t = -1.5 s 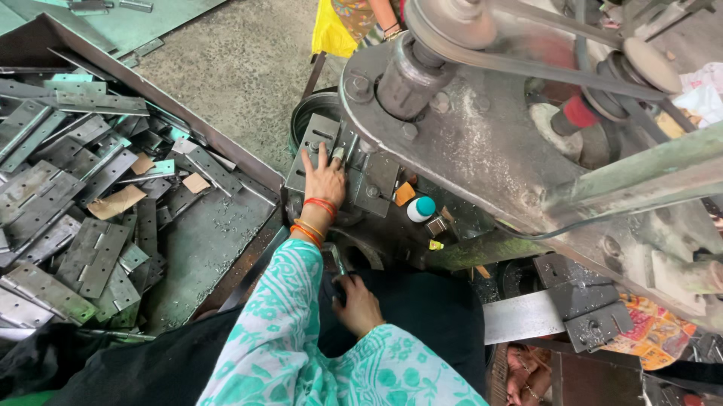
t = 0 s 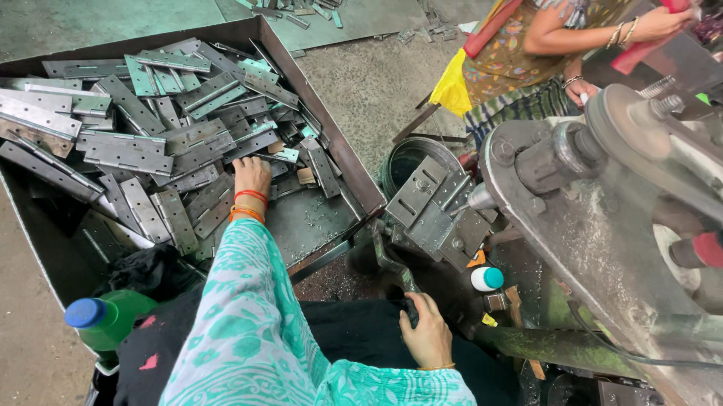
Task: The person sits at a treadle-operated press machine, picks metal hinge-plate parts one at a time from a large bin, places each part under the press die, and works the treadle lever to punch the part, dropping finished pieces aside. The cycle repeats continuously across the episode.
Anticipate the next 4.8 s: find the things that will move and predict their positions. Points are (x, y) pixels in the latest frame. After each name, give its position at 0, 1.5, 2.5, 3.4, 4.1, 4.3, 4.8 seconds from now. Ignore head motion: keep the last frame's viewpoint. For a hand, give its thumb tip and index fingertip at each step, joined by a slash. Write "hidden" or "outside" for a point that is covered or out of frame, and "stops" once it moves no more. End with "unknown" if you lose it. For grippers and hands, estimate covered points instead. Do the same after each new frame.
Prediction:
left hand: (266, 162)/(264, 161) (314, 182)/(322, 168) (304, 157)/(290, 142) (323, 142)/(321, 124) (216, 145)/(210, 132) (243, 157)/(241, 148) (310, 201)/(314, 195)

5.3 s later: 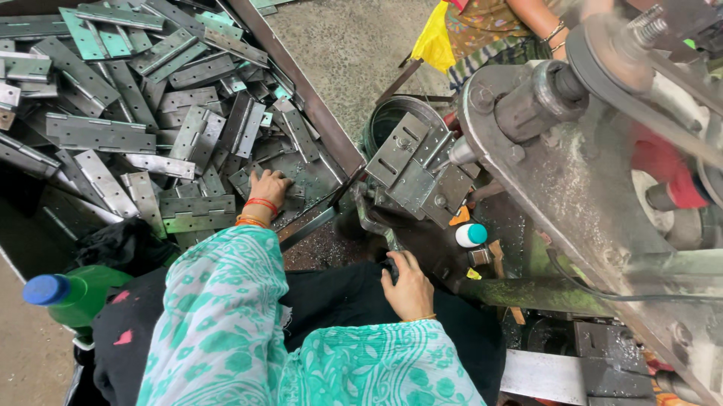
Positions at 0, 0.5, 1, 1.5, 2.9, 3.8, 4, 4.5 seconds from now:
bent metal press lever with black grip: (391, 244) (390, 243) (389, 247) (388, 244) (380, 262) (385, 253) (379, 265) (386, 249)
steel hinge: (267, 189) (267, 188) (416, 176) (415, 172) (418, 167) (428, 161) stops
left hand: (282, 186)/(295, 179) (284, 190)/(281, 172) (401, 223)/(402, 195) (387, 212)/(402, 192) (398, 190)/(402, 179) (409, 183)/(414, 174) (410, 182)/(417, 172) (411, 179)/(413, 167)
right hand: (384, 270)/(390, 254) (377, 270)/(384, 254) (375, 272)/(384, 254) (371, 273)/(385, 248) (365, 293)/(373, 271) (371, 285)/(381, 265) (364, 292)/(373, 270) (373, 284)/(383, 263)

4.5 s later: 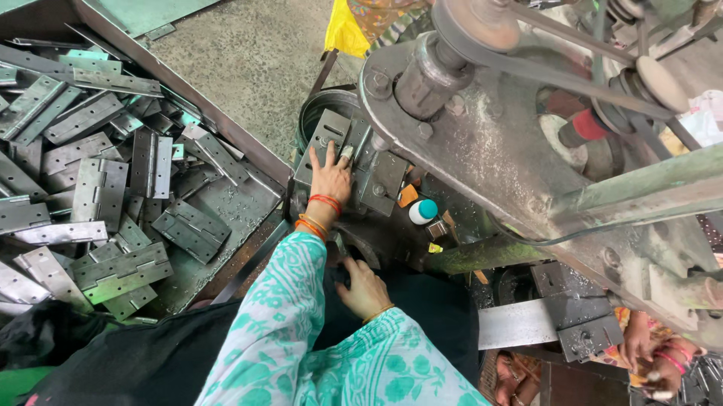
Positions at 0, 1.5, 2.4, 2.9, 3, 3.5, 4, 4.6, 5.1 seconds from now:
steel hinge: (360, 149) (336, 197) (345, 181) (351, 171) (352, 169) (354, 161) (356, 155) (359, 150) (362, 144)
left hand: (349, 174)/(349, 161) (324, 206)/(321, 195) (332, 209)/(333, 194) (334, 200)/(337, 189) (334, 199)/(336, 188) (343, 186)/(339, 182) (345, 185)/(343, 178) (346, 185)/(345, 172) (352, 171)/(348, 163)
right hand: (338, 288)/(343, 265) (357, 238)/(364, 221) (343, 225)/(343, 209) (330, 295)/(335, 272) (329, 297)/(334, 274) (335, 283)/(341, 263) (337, 280)/(343, 260) (337, 286)/(342, 264) (335, 291)/(339, 269)

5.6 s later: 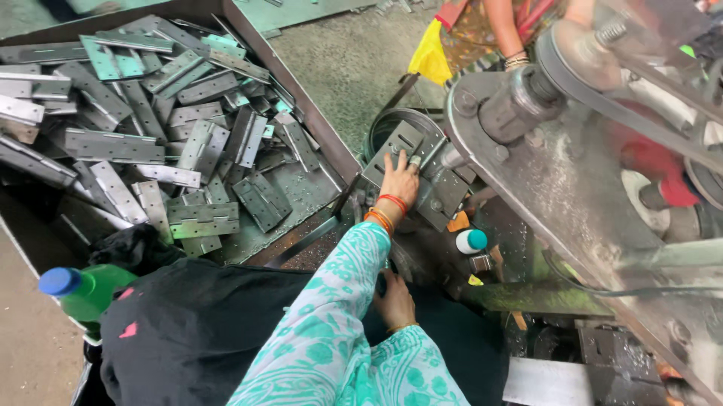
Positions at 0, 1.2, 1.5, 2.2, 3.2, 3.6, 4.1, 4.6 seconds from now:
bent metal press lever with black grip: (386, 266) (386, 252) (388, 252) (388, 253) (388, 253) (385, 255) (378, 254) (375, 254)
steel hinge: (262, 202) (262, 202) (260, 197) (277, 193) (278, 193) (270, 189) (347, 174) (411, 189)
left hand: (415, 180)/(414, 171) (287, 203)/(266, 186) (282, 217)/(260, 201) (270, 203)/(265, 190) (279, 205)/(270, 187) (258, 200)/(245, 184) (323, 179)/(315, 153) (379, 212)/(380, 193)
right hand: (372, 290)/(381, 270) (379, 276)/(387, 257) (379, 278)/(386, 260) (378, 282)/(385, 265) (377, 284)/(386, 264) (373, 286)/(382, 266) (359, 285)/(373, 265) (356, 286)/(371, 267)

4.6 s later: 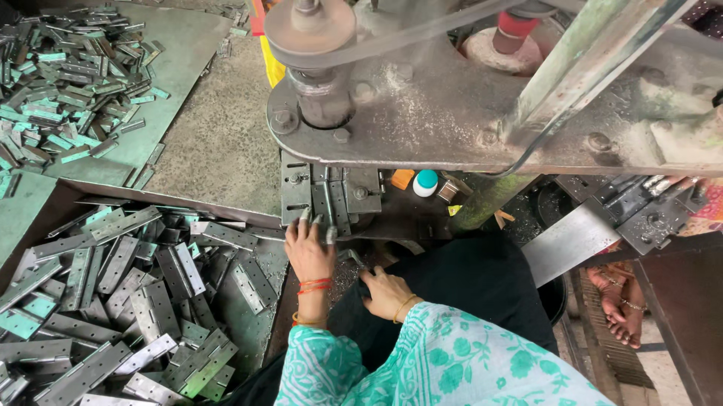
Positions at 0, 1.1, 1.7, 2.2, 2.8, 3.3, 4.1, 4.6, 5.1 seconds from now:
bent metal press lever with black grip: (358, 263) (358, 260) (360, 263) (367, 273) (363, 264) (360, 263) (369, 275) (363, 265) (364, 266)
steel hinge: (329, 201) (331, 196) (330, 191) (329, 186) (333, 182) (335, 186) (335, 184) (333, 179) (331, 176)
left hand: (330, 232)/(317, 218) (325, 222)/(323, 206) (324, 216)/(323, 200) (327, 214)/(324, 197) (331, 202)/(330, 189) (330, 197)/(329, 185) (335, 200)/(330, 187) (331, 190)/(328, 178) (330, 188)/(327, 177)
right hand: (365, 301)/(364, 276) (366, 297)/(365, 274) (370, 301)/(367, 276) (377, 311)/(371, 287) (373, 303)/(369, 278) (370, 302)/(368, 277) (376, 310)/(371, 288) (374, 300)/(370, 277) (375, 304)/(369, 281)

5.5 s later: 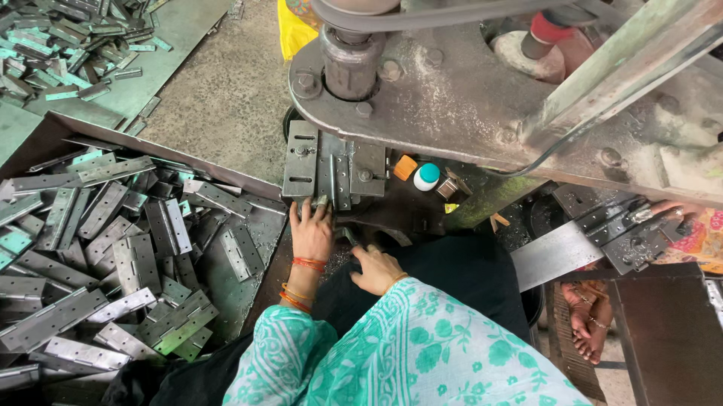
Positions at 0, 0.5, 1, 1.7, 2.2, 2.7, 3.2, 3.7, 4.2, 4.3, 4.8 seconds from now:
bent metal press lever with black grip: (352, 239) (351, 234) (353, 238) (354, 240) (356, 244) (359, 256) (359, 257) (356, 243) (355, 243) (353, 240) (359, 257)
steel hinge: (332, 180) (333, 175) (354, 175) (339, 172) (338, 167) (339, 157) (343, 149) (341, 145) (339, 140) stops
left hand: (329, 220)/(328, 204) (326, 214)/(322, 197) (325, 191)/(317, 177) (330, 201)/(334, 189) (333, 196)/(330, 188) (335, 190)/(332, 181) (342, 177)/(339, 167) (338, 171)/(335, 161) stops
right hand: (353, 276)/(355, 254) (354, 243)/(359, 222) (381, 188)/(387, 177) (362, 278)/(361, 252) (363, 281)/(362, 256) (363, 291)/(361, 267) (363, 291)/(360, 269) (364, 276)/(363, 254) (364, 279)/(361, 256) (362, 271)/(359, 248) (362, 291)/(358, 270)

